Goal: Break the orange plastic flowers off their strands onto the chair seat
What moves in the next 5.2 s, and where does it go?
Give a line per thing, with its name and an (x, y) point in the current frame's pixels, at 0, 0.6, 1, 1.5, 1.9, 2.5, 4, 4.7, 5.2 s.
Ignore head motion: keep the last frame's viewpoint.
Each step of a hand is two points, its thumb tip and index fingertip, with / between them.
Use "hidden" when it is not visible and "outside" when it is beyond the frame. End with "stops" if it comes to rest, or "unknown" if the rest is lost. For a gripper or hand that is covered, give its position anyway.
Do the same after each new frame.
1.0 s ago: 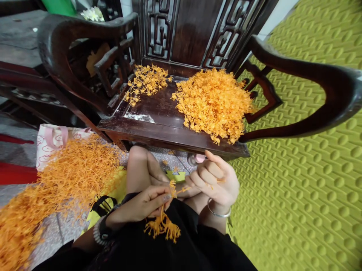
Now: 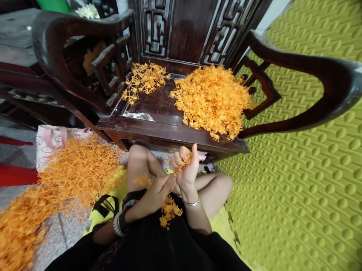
orange plastic flower strand: (167, 202) (169, 205) (169, 201) (158, 162) (154, 153) (155, 150) (169, 165) (172, 194) (157, 191)
left hand: (174, 176)/(170, 189) (172, 208)/(160, 222) (169, 177)/(166, 200) (156, 149)/(162, 148) (151, 142)/(158, 140) (141, 141)/(145, 137) (166, 155)/(167, 167) (173, 186)/(168, 202) (154, 175)/(152, 193)

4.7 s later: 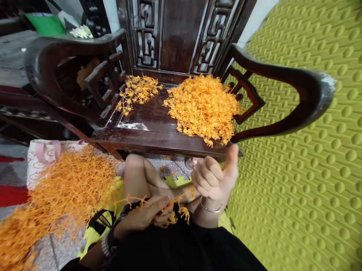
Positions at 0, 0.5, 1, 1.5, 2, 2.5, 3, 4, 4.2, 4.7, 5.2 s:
orange plastic flower strand: (167, 205) (152, 204) (163, 183) (157, 203) (148, 198) (133, 202) (138, 183) (174, 149) (178, 146) (168, 155) (169, 202)
left hand: (168, 197)/(163, 214) (148, 187)/(146, 206) (161, 170)/(167, 180) (161, 184)/(165, 205) unknown
right hand: (233, 146)/(220, 178) (321, 116)/(284, 150) (203, 149)/(199, 155) (215, 156)/(204, 169) (163, 185)/(166, 187) (234, 140)/(233, 154) (160, 165)/(163, 173) (223, 102)/(233, 92) (229, 88)/(235, 88) (215, 98)/(204, 125) (243, 117)/(238, 143)

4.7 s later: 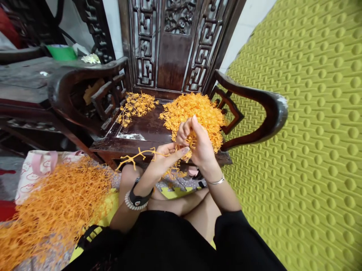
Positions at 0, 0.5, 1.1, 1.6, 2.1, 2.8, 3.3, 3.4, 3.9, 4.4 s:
orange plastic flower strand: (161, 158) (163, 203) (151, 159) (156, 157) (163, 187) (175, 202) (169, 194) (168, 199) (171, 207) (158, 187)
left hand: (188, 147)/(187, 152) (171, 191)/(170, 196) (174, 142)/(177, 143) (171, 143)/(173, 143) (188, 180)/(181, 187) (192, 192)/(188, 207) (185, 184)/(178, 198) (186, 191)/(179, 204) (178, 201)/(173, 220) (170, 181)/(169, 191)
right hand: (195, 112)/(189, 133) (219, 126)/(218, 147) (241, 149)/(238, 167) (186, 144)/(186, 149) (197, 154)/(194, 176) (228, 157)/(219, 182) (195, 164)/(190, 175) (198, 164)/(191, 183) (278, 159)/(256, 186) (179, 197)/(177, 175)

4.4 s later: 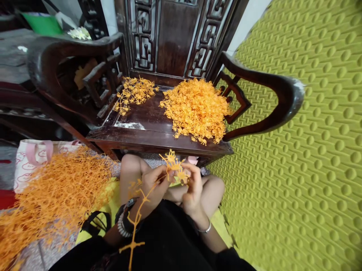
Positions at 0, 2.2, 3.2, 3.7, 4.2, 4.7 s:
orange plastic flower strand: hidden hidden (108, 196) (139, 169) (152, 204) (168, 193)
left hand: (173, 172)/(172, 181) (14, 160)/(22, 160) (108, 148)/(118, 163) (121, 206)/(127, 191) (155, 182)/(160, 166) (165, 202)/(165, 195)
right hand: (185, 188)/(181, 165) (210, 83)/(221, 86) (123, 181)/(121, 189) (158, 152)/(158, 160) (165, 174)/(160, 175) (176, 170)/(173, 184)

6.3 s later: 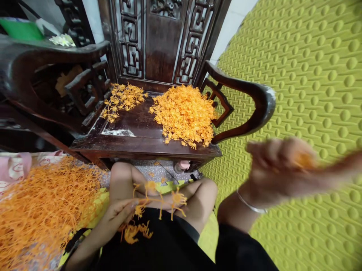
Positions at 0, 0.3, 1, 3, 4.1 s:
orange plastic flower strand: (148, 207) (144, 191) (143, 186) hidden (148, 172)
left hand: (138, 200)/(148, 203) (134, 187)/(145, 185) unknown
right hand: outside/(289, 160) (214, 77)/(207, 88) (144, 166)/(143, 179) (227, 90)/(226, 111) (149, 169)/(144, 165)

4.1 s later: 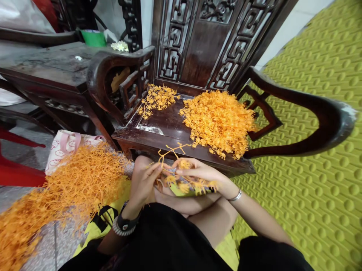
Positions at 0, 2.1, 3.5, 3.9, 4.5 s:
orange plastic flower strand: (178, 173) (187, 187) (209, 254) (156, 168) (167, 156)
left hand: (163, 165)/(167, 166) (166, 178)/(172, 189) (173, 238)/(176, 257) (156, 174)/(156, 186) (169, 159)/(165, 175)
right hand: (181, 171)/(176, 166) (287, 150)/(280, 192) (354, 230)/outside (280, 133)/(271, 143) (207, 134)/(219, 113)

